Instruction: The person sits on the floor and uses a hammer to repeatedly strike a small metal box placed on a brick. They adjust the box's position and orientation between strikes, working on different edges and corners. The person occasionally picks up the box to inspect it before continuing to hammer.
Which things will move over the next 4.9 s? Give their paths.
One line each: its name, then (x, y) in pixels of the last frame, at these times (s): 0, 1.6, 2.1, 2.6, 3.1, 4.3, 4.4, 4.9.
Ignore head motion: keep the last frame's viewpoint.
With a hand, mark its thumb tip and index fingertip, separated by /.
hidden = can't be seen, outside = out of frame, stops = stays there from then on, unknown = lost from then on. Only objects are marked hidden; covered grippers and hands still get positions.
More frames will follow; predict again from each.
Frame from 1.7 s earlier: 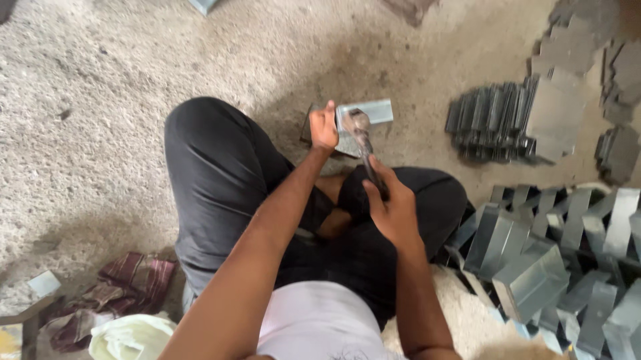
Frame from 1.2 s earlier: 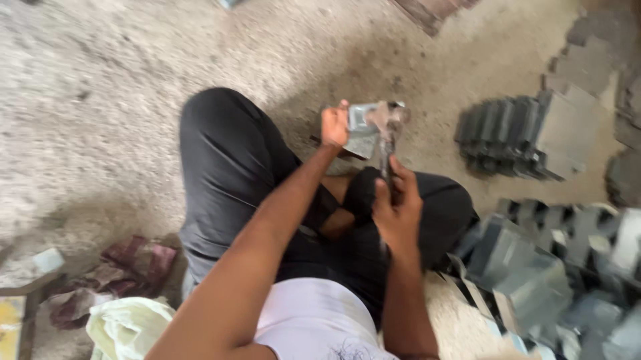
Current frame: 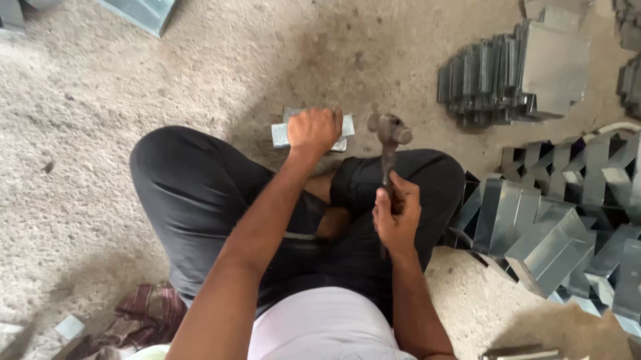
ball-peen hammer: (388, 168) (328, 117) (338, 129) (347, 141) (356, 151) (372, 138) (374, 135) (379, 135)
small galvanized sheet-metal box: (312, 131) (282, 93) (284, 82) (286, 71) (298, 118) (315, 130) stops
left hand: (340, 109)/(326, 124) (327, 86)/(340, 72) (344, 59)/(356, 45) (335, 84)/(346, 70) (314, 119)/(317, 110) (314, 110)/(326, 98) (314, 108)/(329, 94) (317, 111)/(330, 101)
right hand: (380, 190)/(390, 173) (344, 118)/(363, 105) unknown

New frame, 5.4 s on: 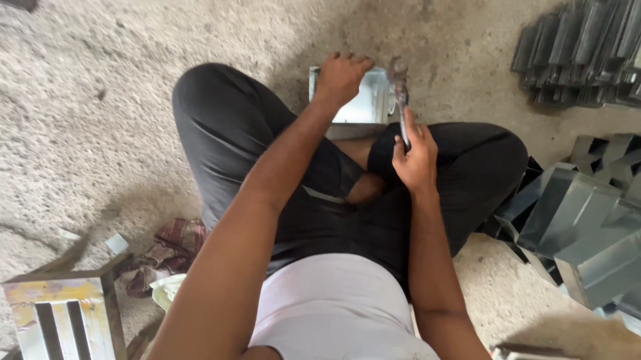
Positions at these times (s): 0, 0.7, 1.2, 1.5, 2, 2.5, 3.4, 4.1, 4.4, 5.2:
ball-peen hammer: (403, 105) (495, 114) (426, 104) (417, 127) (601, 172) (414, 86) (435, 89) (430, 89) (435, 115) (415, 122)
small galvanized sheet-metal box: (350, 95) (357, 83) (356, 82) (363, 78) (402, 61) (398, 68) (403, 64) (394, 66) (369, 77) (363, 85)
left hand: (356, 74)/(369, 64) (375, 78)/(381, 64) (371, 74)/(376, 62) (377, 70)/(380, 58) (369, 76)/(375, 51) (368, 80)/(372, 56) (369, 82)/(374, 55) (365, 77)/(363, 49) (349, 67)/(341, 46) (341, 63)/(355, 40)
right hand: (403, 140)/(413, 109) (449, 147)/(491, 125) (419, 132)/(442, 102) (409, 140)/(431, 114) (511, 187)/(607, 183) (403, 129)/(420, 90) (410, 137)/(431, 105) (420, 131)/(438, 94) (415, 137)/(441, 110) (405, 138)/(426, 116)

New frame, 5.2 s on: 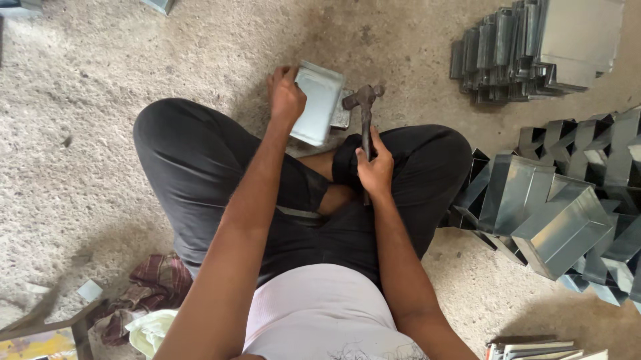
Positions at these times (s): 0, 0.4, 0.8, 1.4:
ball-peen hammer: (367, 132) (361, 125) (347, 129) (368, 139)
small galvanized sheet-metal box: (316, 104) (308, 72) (309, 74) (318, 73)
left hand: (293, 87)/(303, 65) (318, 80)/(323, 53) (311, 82)/(316, 52) (305, 101)/(305, 89)
right hand: (360, 147)/(375, 125) (357, 147)/(368, 124) (353, 156)/(357, 129) (356, 147)/(367, 127)

